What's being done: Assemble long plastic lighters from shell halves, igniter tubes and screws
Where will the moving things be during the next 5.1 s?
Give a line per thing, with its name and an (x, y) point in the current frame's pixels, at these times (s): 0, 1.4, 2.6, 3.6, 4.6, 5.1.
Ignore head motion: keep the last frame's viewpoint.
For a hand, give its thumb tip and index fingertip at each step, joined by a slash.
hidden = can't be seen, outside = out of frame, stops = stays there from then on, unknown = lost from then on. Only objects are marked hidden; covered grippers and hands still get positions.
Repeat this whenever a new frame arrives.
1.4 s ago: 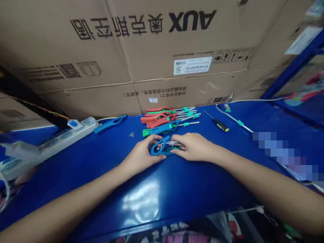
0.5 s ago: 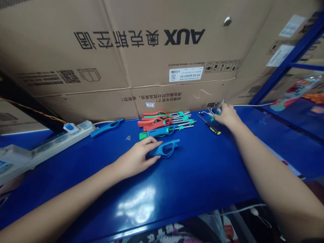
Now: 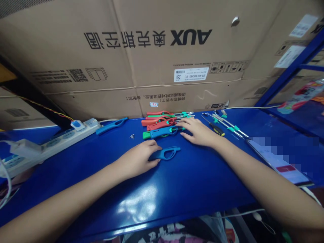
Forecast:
blue lighter shell half: (166, 152) (107, 133) stops
blue lighter shell half: (165, 156) (108, 135) stops
blue lighter shell half: (163, 132) (165, 158) (144, 138) (142, 132) (155, 145) (162, 148)
blue lighter shell half: hidden (164, 162) (162, 153) stops
metal igniter tube: (181, 129) hidden (170, 142) (175, 132) (191, 117) (222, 115)
left hand: (158, 159)/(163, 151) (166, 165)/(168, 155) (155, 146)/(150, 141) (155, 138)/(152, 140) (158, 157)/(159, 145) (158, 156)/(164, 145)
right hand: (182, 134)/(176, 127) (172, 168)/(172, 155) (174, 141)/(176, 144) (179, 132)/(181, 134) (191, 120)/(192, 121) (219, 115)/(221, 111)

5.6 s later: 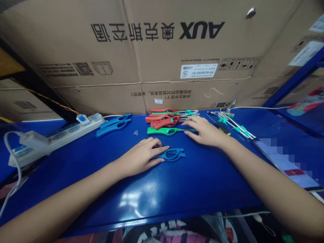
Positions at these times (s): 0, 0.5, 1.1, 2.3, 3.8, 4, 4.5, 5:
blue lighter shell half: (170, 153) (167, 156) (115, 135) (113, 129) hidden hidden (88, 142) (88, 142)
blue lighter shell half: (171, 157) (168, 159) (117, 137) hidden hidden hidden hidden hidden
green lighter shell half: (162, 131) (167, 134) (173, 143) stops
left hand: (163, 160)/(171, 149) (158, 161)/(165, 152) (107, 142)/(108, 138) (123, 135)/(124, 131) (117, 128)/(123, 123) (117, 127)/(124, 123) (125, 129)/(132, 124) (133, 127)/(139, 120)
right hand: (186, 132)/(181, 127) (189, 133)/(184, 133) (186, 146)/(186, 139) (187, 149)/(187, 142) stops

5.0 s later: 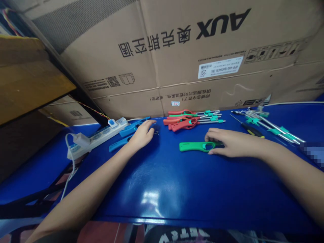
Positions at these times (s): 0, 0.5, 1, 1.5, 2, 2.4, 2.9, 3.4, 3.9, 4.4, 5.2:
blue lighter shell half: (130, 130) (130, 130) (130, 130) (130, 130) (136, 132) (139, 129) (137, 130) (135, 131) stops
blue lighter shell half: (119, 143) (119, 143) (119, 143) (119, 143) (123, 142) (130, 138) (139, 132) (130, 139) stops
green lighter shell half: (195, 146) (195, 146) (195, 146) (195, 146) (195, 146) (195, 146) (194, 151) (194, 153) (183, 134) (183, 143) (186, 146)
green lighter shell half: hidden hidden hidden hidden hidden hidden hidden (196, 158) (193, 149) stops
metal igniter tube: hidden hidden hidden hidden hidden hidden hidden hidden (195, 141) (198, 145) (202, 143)
left hand: (152, 129)/(157, 122) (158, 133)/(161, 128) (133, 128)/(132, 125) (130, 134)/(131, 130) (129, 145)/(130, 137) (135, 142)/(137, 136) (145, 140)/(146, 134) (196, 160)/(196, 150) (185, 141)/(184, 137) (187, 151)/(185, 142) (184, 151)/(185, 148)
right hand: (208, 152)/(207, 145) (209, 153)/(208, 145) (209, 152)/(208, 145) (209, 153)/(208, 145) (208, 153)/(207, 145) (208, 152)/(207, 144) (207, 159)/(208, 149) (204, 160)/(207, 150) (203, 144)/(203, 146) (203, 143)/(206, 145) (204, 141)/(206, 143)

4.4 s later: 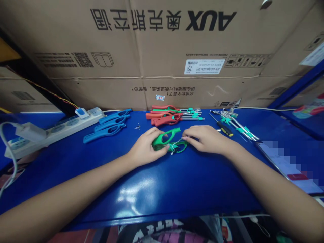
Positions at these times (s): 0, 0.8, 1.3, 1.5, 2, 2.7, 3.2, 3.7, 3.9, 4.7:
green lighter shell half: (165, 138) (168, 142) (162, 132) (158, 124) (162, 129) (165, 139) (174, 144) (177, 144) (176, 145) (172, 142)
green lighter shell half: (173, 148) (173, 148) (173, 148) (173, 148) (173, 148) (173, 148) (173, 148) (173, 148) (180, 153) (173, 145)
metal igniter tube: (179, 141) (183, 139) (195, 123) (188, 123) (176, 138) (187, 132) (231, 114) hidden hidden hidden
left hand: (168, 147)/(166, 138) (165, 147)/(166, 144) (164, 138)/(162, 136) (169, 132)/(167, 131) (179, 141)/(176, 138) (166, 148)/(168, 136) (168, 151)/(176, 139) (173, 153)/(180, 139) (175, 154)/(180, 140) (171, 151)/(173, 139)
right hand: (184, 139)/(186, 141) (185, 137)/(186, 139) (198, 121)/(200, 125) (194, 121)/(196, 127) (174, 144)/(174, 137) (192, 132)/(189, 131) (227, 116)/(229, 114) (193, 130)/(191, 126) (181, 154)/(179, 141) (180, 148)/(180, 139)

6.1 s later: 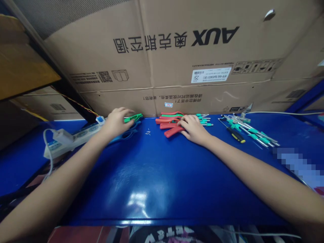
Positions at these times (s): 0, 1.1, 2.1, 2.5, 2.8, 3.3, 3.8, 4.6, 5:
red lighter shell half: (175, 130) (173, 151) (174, 150) (171, 145) (168, 139) (171, 150) (152, 133) (167, 147) (165, 146)
metal igniter tube: (204, 122) hidden (193, 146) (186, 146) (181, 144) (186, 144) (197, 128) (182, 143) (189, 135)
left hand: (136, 121)/(136, 116) (174, 155)/(176, 147) (176, 156)/(177, 148) (173, 150)/(174, 144) (169, 148)/(169, 140) (170, 156)/(172, 149) (164, 142)/(159, 141) (172, 159)/(172, 141) (166, 158)/(168, 139)
right hand: (179, 129)/(177, 127) (180, 163)/(184, 149) (184, 156)/(187, 148) (186, 150)/(189, 148) (184, 148)/(186, 151) (185, 145)/(186, 149) (197, 130)/(202, 136) (176, 147)/(176, 144) (188, 138)/(187, 137)

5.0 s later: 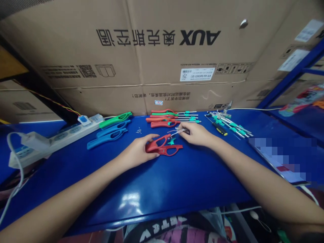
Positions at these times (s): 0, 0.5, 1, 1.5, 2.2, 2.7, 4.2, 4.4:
red lighter shell half: (157, 143) (159, 141) (167, 147) (167, 149) (161, 152) (117, 123) (112, 127) (112, 127)
red lighter shell half: (167, 151) (167, 151) (169, 152) (168, 153) (162, 155) (117, 126) (112, 130) (112, 130)
metal igniter tube: (180, 131) (185, 125) (222, 115) (232, 124) hidden hidden hidden hidden
red long lighter: (166, 124) (166, 124) (166, 124) (166, 124) (175, 133) (175, 137) (172, 152) (172, 148)
left hand: (158, 155)/(160, 137) (161, 149)/(163, 141) (165, 155)/(168, 141) (165, 157)/(168, 145) (157, 159)/(164, 150) (117, 126)/(117, 124) (170, 159)/(170, 150) (169, 156)/(168, 148)
right hand: (179, 134)/(178, 133) (189, 125)/(187, 126) (220, 116)/(225, 114) (186, 128)/(184, 123) (195, 132)/(195, 130) (183, 143)/(186, 138) (176, 161)/(176, 149) (179, 153)/(180, 142)

